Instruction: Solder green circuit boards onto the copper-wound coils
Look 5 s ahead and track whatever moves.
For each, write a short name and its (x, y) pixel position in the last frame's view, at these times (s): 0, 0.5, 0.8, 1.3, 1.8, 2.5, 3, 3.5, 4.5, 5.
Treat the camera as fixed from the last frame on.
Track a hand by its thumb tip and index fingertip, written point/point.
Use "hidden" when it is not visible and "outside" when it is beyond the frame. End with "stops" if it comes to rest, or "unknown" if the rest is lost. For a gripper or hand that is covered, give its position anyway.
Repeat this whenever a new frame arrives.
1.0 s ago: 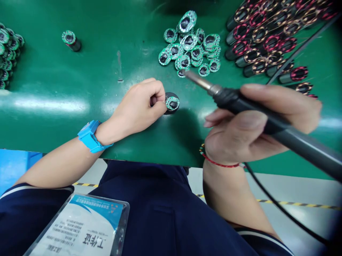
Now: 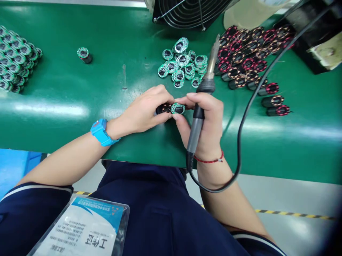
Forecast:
soldering iron: (201, 107) (212, 108) (208, 109) (191, 105) (202, 102) (232, 105) (215, 79) (264, 66) (228, 105) (197, 104)
copper coil with green circuit board attached: (172, 109) (176, 105) (176, 108) (168, 109) (104, 70) (93, 62) (85, 56) stops
left hand: (168, 115)/(171, 110) (171, 109)/(176, 100) (174, 100)/(181, 98) (167, 101)/(179, 106) (113, 74)/(113, 71) (115, 67)/(113, 49) (142, 91)/(148, 82) (141, 90)/(146, 82) (172, 105)/(173, 99) (166, 111)/(158, 110)
right hand: (175, 115)/(184, 97) (175, 117)/(195, 96) (172, 118)/(186, 102) (164, 115)/(171, 95) (173, 113)/(183, 88) (212, 106)/(209, 90) (206, 87)/(204, 71) (232, 82)/(247, 61) (162, 122)/(194, 94) (165, 116)/(169, 90)

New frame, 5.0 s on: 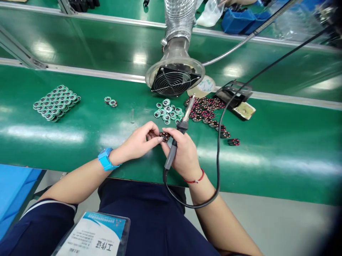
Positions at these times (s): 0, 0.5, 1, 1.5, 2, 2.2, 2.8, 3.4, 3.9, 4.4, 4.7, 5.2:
soldering iron: (178, 135) (180, 138) (180, 138) (180, 142) (177, 139) (188, 138) (177, 139) (178, 139) (181, 133) (179, 133) (181, 133) (189, 132)
copper-wound coil: (165, 137) (163, 140) (165, 142) (165, 144) (165, 142) (170, 137) (161, 141) (163, 141) (167, 135) (162, 139) stops
round green circuit board: hidden hidden hidden hidden hidden hidden hidden hidden hidden hidden (157, 113) (148, 111)
left hand: (162, 138)/(157, 137) (158, 129)/(153, 132) (156, 143)/(167, 144) (157, 140)/(157, 143) (163, 140)/(156, 143) (158, 129)/(152, 132) (160, 133)/(151, 137) (162, 135)/(153, 141) (147, 119)/(142, 124) (152, 123)/(153, 121) (156, 117)/(157, 113) (167, 127)/(161, 124)
right hand: (162, 141)/(165, 128) (161, 146)/(167, 131) (162, 147)/(166, 133) (162, 151)/(169, 135) (160, 146)/(164, 134) (164, 142)/(176, 129) (158, 147)/(162, 135) (159, 147)/(165, 134) (163, 141)/(170, 128) (166, 142)/(168, 128) (170, 141)/(171, 129) (164, 140)/(179, 124)

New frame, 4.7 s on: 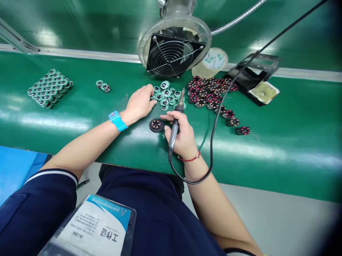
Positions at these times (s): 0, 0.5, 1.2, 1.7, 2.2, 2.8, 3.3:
soldering iron: (177, 119) (184, 116) (182, 118) (172, 118) (175, 117) (170, 119) (188, 142)
round green circuit board: hidden (161, 112) (162, 125) (158, 125) (157, 124) (155, 123) (159, 125)
round green circuit board: (153, 97) (143, 95) stops
left hand: (153, 103)/(153, 98) (160, 111)/(153, 108) (156, 127)/(158, 124) (150, 122)/(152, 124) (154, 123)/(156, 125) (153, 121)/(154, 123) (152, 122)/(153, 125)
right hand: (165, 128)/(166, 114) (156, 125)/(171, 107) (161, 131)/(171, 111) (156, 131)/(161, 111) (157, 128)/(162, 111) (158, 127)/(155, 114) (178, 136)/(185, 126)

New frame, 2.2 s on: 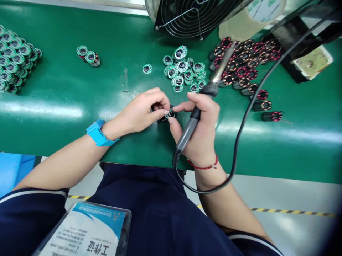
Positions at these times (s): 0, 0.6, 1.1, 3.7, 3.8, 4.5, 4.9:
soldering iron: (201, 105) (191, 107) (226, 145) hidden (231, 153) (187, 112) (187, 112)
left hand: (164, 112)/(167, 114) (161, 109)/(164, 112) (160, 110)/(162, 114) (162, 110)/(162, 114) (162, 110)/(162, 113) (160, 111)/(163, 114) (157, 116)/(162, 116)
right hand: (170, 120)/(183, 96) (170, 117)/(169, 100) (207, 133)/(220, 119) unknown

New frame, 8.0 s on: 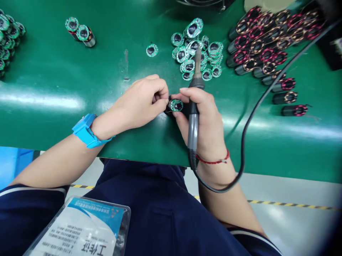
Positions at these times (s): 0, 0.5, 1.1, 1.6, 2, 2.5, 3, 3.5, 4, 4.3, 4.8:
soldering iron: (194, 105) (198, 104) (206, 111) (232, 122) (249, 126) (244, 125) (250, 124) (198, 102) (211, 106) (211, 107) (217, 110)
copper-wound coil: hidden hidden hidden hidden hidden hidden hidden hidden (171, 107) (164, 98) (175, 97)
round green circuit board: (176, 105) (175, 105) (176, 104) (175, 104) (175, 105) (175, 105) (175, 105) (175, 105) (183, 104) (185, 103) (186, 106)
left hand: (161, 100)/(163, 106) (163, 105)/(166, 108) (169, 105)/(170, 109) (164, 101)/(166, 108) (161, 102)/(164, 107) (163, 100)/(164, 106) (163, 102)/(164, 107) (161, 102)/(164, 107) (171, 112)/(180, 106) (168, 104)/(170, 103) (180, 94)/(190, 88)
right hand: (173, 113)/(178, 89) (171, 114)/(184, 87) (180, 116)/(192, 90) (208, 114)/(230, 85) (263, 127)/(232, 101) (253, 120)/(227, 101) (256, 123)/(244, 95) (170, 113)/(186, 86) (179, 113)/(197, 87) (182, 111)/(196, 91) (179, 116)/(199, 94)

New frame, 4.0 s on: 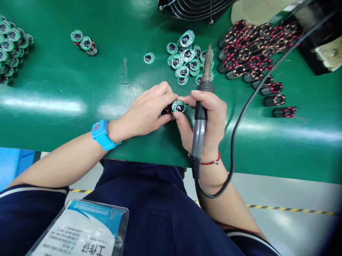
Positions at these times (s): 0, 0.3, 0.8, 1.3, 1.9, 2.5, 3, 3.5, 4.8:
soldering iron: (202, 108) (202, 110) (207, 112) (190, 108) (206, 106) (249, 79) (237, 91) (204, 100) (206, 106)
copper-wound coil: (168, 110) (161, 102) (171, 100) (169, 111) (129, 87) (87, 60) stops
round green circuit board: (178, 107) (179, 106) (180, 109) (174, 107) (130, 82) (83, 55) stops
copper-wound coil: (235, 73) (235, 73) (235, 73) (235, 73) (235, 73) (217, 88) (204, 99) (176, 109) (172, 112)
left hand: (168, 115)/(176, 108) (165, 107)/(167, 106) (174, 98)/(184, 93) (175, 103)/(180, 111) (122, 52)/(121, 59) (146, 85)/(149, 69) (150, 90)/(154, 77) (174, 114)/(176, 105) (168, 99)/(157, 109)
right hand: (175, 115)/(189, 92) (177, 113)/(189, 95) (174, 118)/(190, 98) (168, 114)/(172, 93) (181, 113)/(193, 89) (225, 92)/(230, 70) (209, 109)/(222, 80) (172, 118)/(181, 91) (169, 122)/(188, 95)

